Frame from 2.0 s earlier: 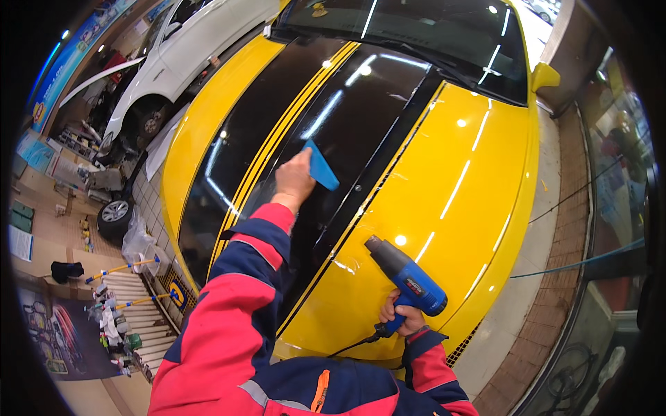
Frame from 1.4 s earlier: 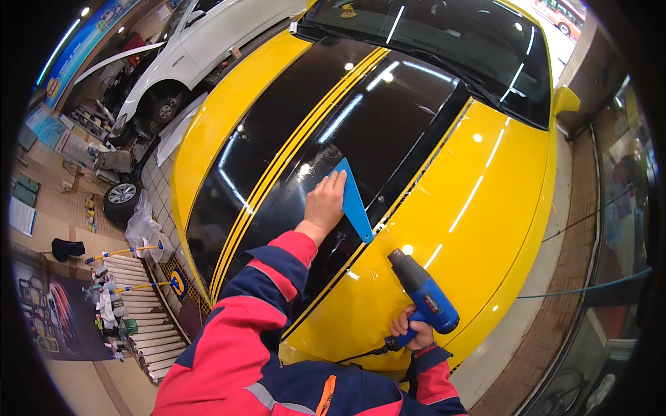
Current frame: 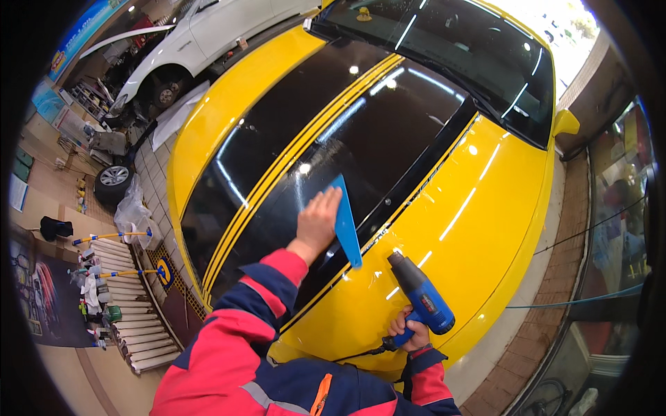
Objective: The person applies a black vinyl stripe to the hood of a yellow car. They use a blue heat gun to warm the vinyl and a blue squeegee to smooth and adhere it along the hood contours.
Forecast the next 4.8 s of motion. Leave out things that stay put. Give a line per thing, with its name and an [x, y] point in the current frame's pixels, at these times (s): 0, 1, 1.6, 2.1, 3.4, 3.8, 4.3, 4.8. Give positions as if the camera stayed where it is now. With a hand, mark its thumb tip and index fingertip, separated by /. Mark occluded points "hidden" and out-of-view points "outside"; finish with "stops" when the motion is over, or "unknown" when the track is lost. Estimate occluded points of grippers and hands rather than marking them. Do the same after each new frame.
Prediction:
blue triangular squeegee: [344, 219] [268, 126] [330, 152] [393, 175] [291, 228] [297, 255] [282, 348] [330, 405]
blue heat gun: [424, 296] [421, 298] [416, 303] [421, 303] [411, 371] [397, 373] [375, 377] [368, 406]
left hand: [333, 209]/[337, 190] [284, 129]/[285, 141] [322, 145]/[328, 129] [385, 164]/[399, 150] [305, 236]/[305, 229] [307, 263]/[305, 254] [289, 362]/[292, 347] [311, 411]/[323, 402]
right hand: [410, 323]/[406, 308] [406, 324]/[402, 309] [403, 328]/[396, 313] [405, 328]/[399, 314] [389, 391]/[390, 374] [376, 393]/[376, 377] [347, 394]/[356, 372] [332, 410]/[347, 404]

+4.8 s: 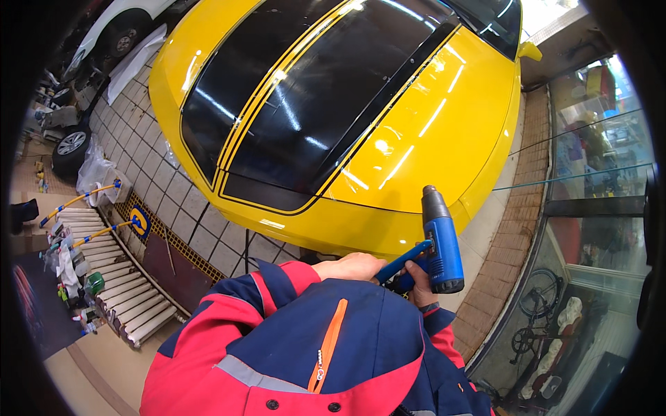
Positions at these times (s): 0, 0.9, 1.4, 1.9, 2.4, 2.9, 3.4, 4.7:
blue triangular squeegee: [396, 265] [408, 262] [407, 256] [377, 257] [332, 236] [280, 149] [322, 123] [317, 152]
blue heat gun: [441, 244] [459, 236] [452, 224] [433, 215] [424, 236] [398, 273] [324, 307] [316, 299]
left hand: [374, 285]/[383, 271] [344, 210]/[339, 185] [327, 224]/[316, 194] [338, 242]/[337, 230] [336, 255]/[335, 252] [290, 169]/[288, 165] [316, 148]/[316, 138] [303, 172]/[295, 159]
right hand: [406, 264]/[417, 253] [425, 256]/[436, 238] [418, 254]/[430, 232] [398, 245]/[408, 226] [389, 253]/[402, 237] [363, 285]/[375, 268] [288, 300]/[310, 292] [281, 290]/[303, 284]

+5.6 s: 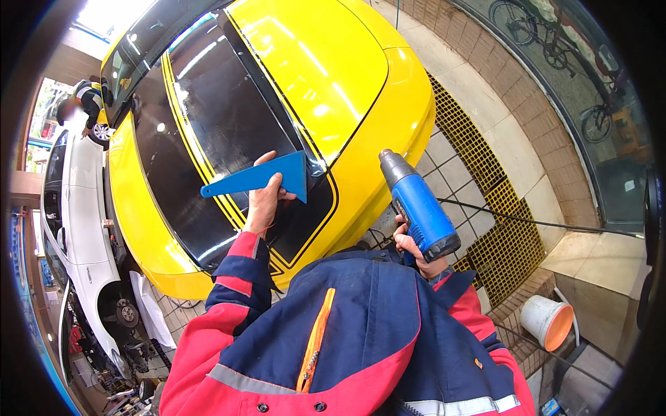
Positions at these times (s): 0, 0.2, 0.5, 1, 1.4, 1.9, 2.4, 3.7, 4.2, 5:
blue triangular squeegee: [268, 176] [281, 182] [288, 185] [280, 183] [305, 177] [285, 182] [343, 224] [241, 291] [195, 236] [186, 250]
blue heat gun: [419, 208] [425, 211] [427, 212] [425, 211] [430, 210] [422, 213] [435, 212] [296, 256] [285, 282] [276, 286]
left hand: [279, 175]/[275, 157] [292, 178]/[285, 160] [299, 179]/[290, 164] [290, 176]/[279, 160] [311, 171]/[300, 155] [294, 176]/[284, 160] [354, 222]/[355, 205] [246, 292]/[240, 283] [201, 242]/[199, 234] [194, 253]/[191, 247]
right hand: [394, 240]/[398, 219] [399, 242]/[405, 216] [403, 239]/[407, 218] [402, 240]/[406, 218] [405, 243]/[411, 217] [400, 244]/[402, 224] [407, 244]/[413, 223] [305, 296]/[301, 275] [282, 317]/[284, 294] [276, 318]/[278, 298]

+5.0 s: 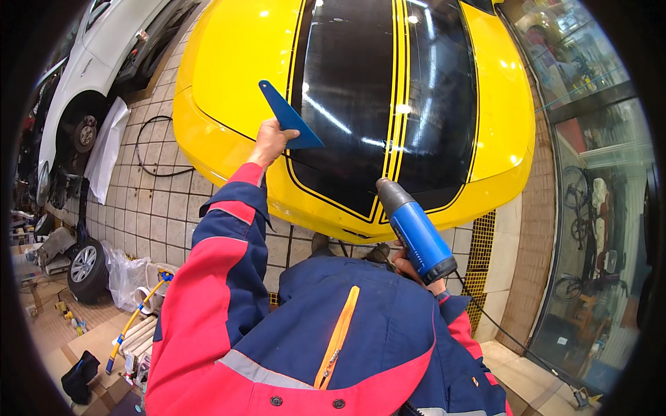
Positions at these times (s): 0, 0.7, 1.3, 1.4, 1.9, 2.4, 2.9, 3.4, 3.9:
blue triangular squeegee: [290, 122] [316, 251] [316, 275] [319, 269] [294, 197] [294, 189] [289, 177] [297, 154] [324, 139]
blue heat gun: [416, 234] [427, 250] [405, 257] [404, 253] [382, 238] [374, 246] [365, 243] [367, 242] [361, 248]
left hand: [298, 132]/[298, 124] [321, 264]/[323, 256] [327, 294]/[326, 288] [328, 287]/[328, 281] [303, 218]/[305, 211] [301, 204]/[298, 204] [295, 193]/[293, 193] [302, 169]/[298, 167] [331, 157]/[322, 158]
right hand: [394, 262]/[395, 244] [409, 278]/[407, 259] [396, 284]/[398, 274] [399, 277]/[402, 267] [364, 259]/[383, 248] [352, 260]/[365, 255] [341, 256]/[359, 250] [342, 254]/[358, 248] [338, 261]/[355, 253]

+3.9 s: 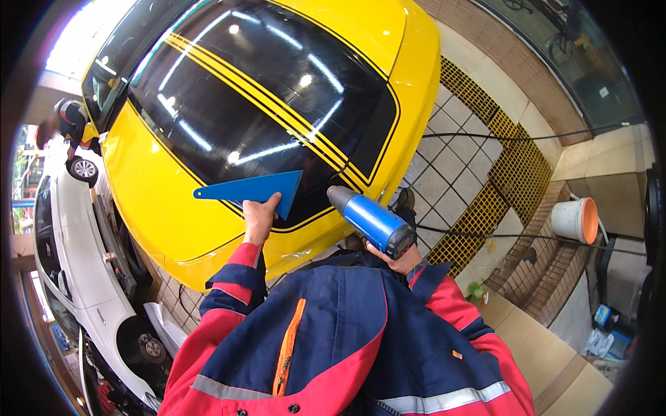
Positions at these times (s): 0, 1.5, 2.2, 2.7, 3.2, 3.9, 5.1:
blue triangular squeegee: [261, 189] [286, 165] [245, 178] [255, 177] [255, 179] [264, 178] [237, 178]
blue heat gun: [373, 222] [390, 232] [362, 226] [337, 236] [330, 242] [320, 244] [294, 249]
left hand: [279, 193]/[276, 200] [301, 174]/[289, 183] [259, 185]/[255, 192] [269, 186]/[261, 192] [271, 190]/[260, 194] [280, 190]/[265, 197] [251, 190]/[243, 192]
right hand: [366, 250]/[373, 229] [383, 252]/[388, 239] [358, 254]/[365, 233] [343, 263]/[342, 249] [331, 265]/[334, 253] [319, 263]/[322, 253] [294, 275]/[302, 256]

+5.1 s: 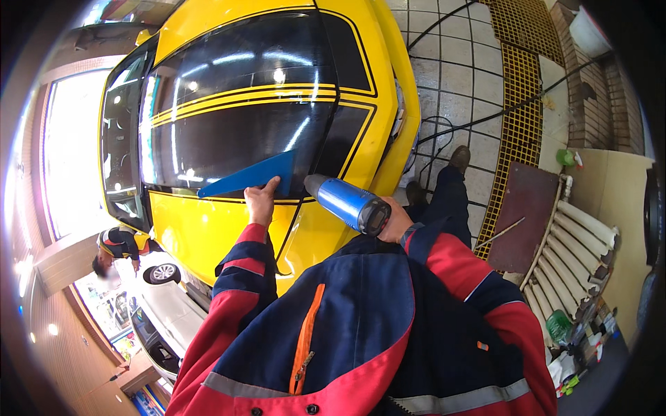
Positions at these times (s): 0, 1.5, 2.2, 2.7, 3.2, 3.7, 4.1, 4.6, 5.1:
blue triangular squeegee: [258, 175] [257, 189] [263, 187] [263, 168] [276, 177] [237, 200] [248, 194] [257, 189] [262, 182]
blue heat gun: [349, 204] [349, 217] [356, 210] [367, 207] [357, 209] [344, 214] [352, 212] stops
left hand: [277, 177]/[274, 184] [274, 190]/[267, 190] [283, 193]/[279, 192] [268, 180]/[269, 182] [278, 190]/[275, 191] [252, 202]/[251, 201] [267, 199]/[265, 199] [272, 196]/[269, 197] [270, 193]/[269, 193]
right hand: [364, 230]/[362, 207] [367, 237]/[363, 216] [371, 232]/[368, 215] [380, 230]/[378, 216] [374, 228]/[370, 214] [365, 233]/[359, 218] [370, 235]/[366, 219] [371, 236]/[367, 218] [372, 229]/[370, 218]

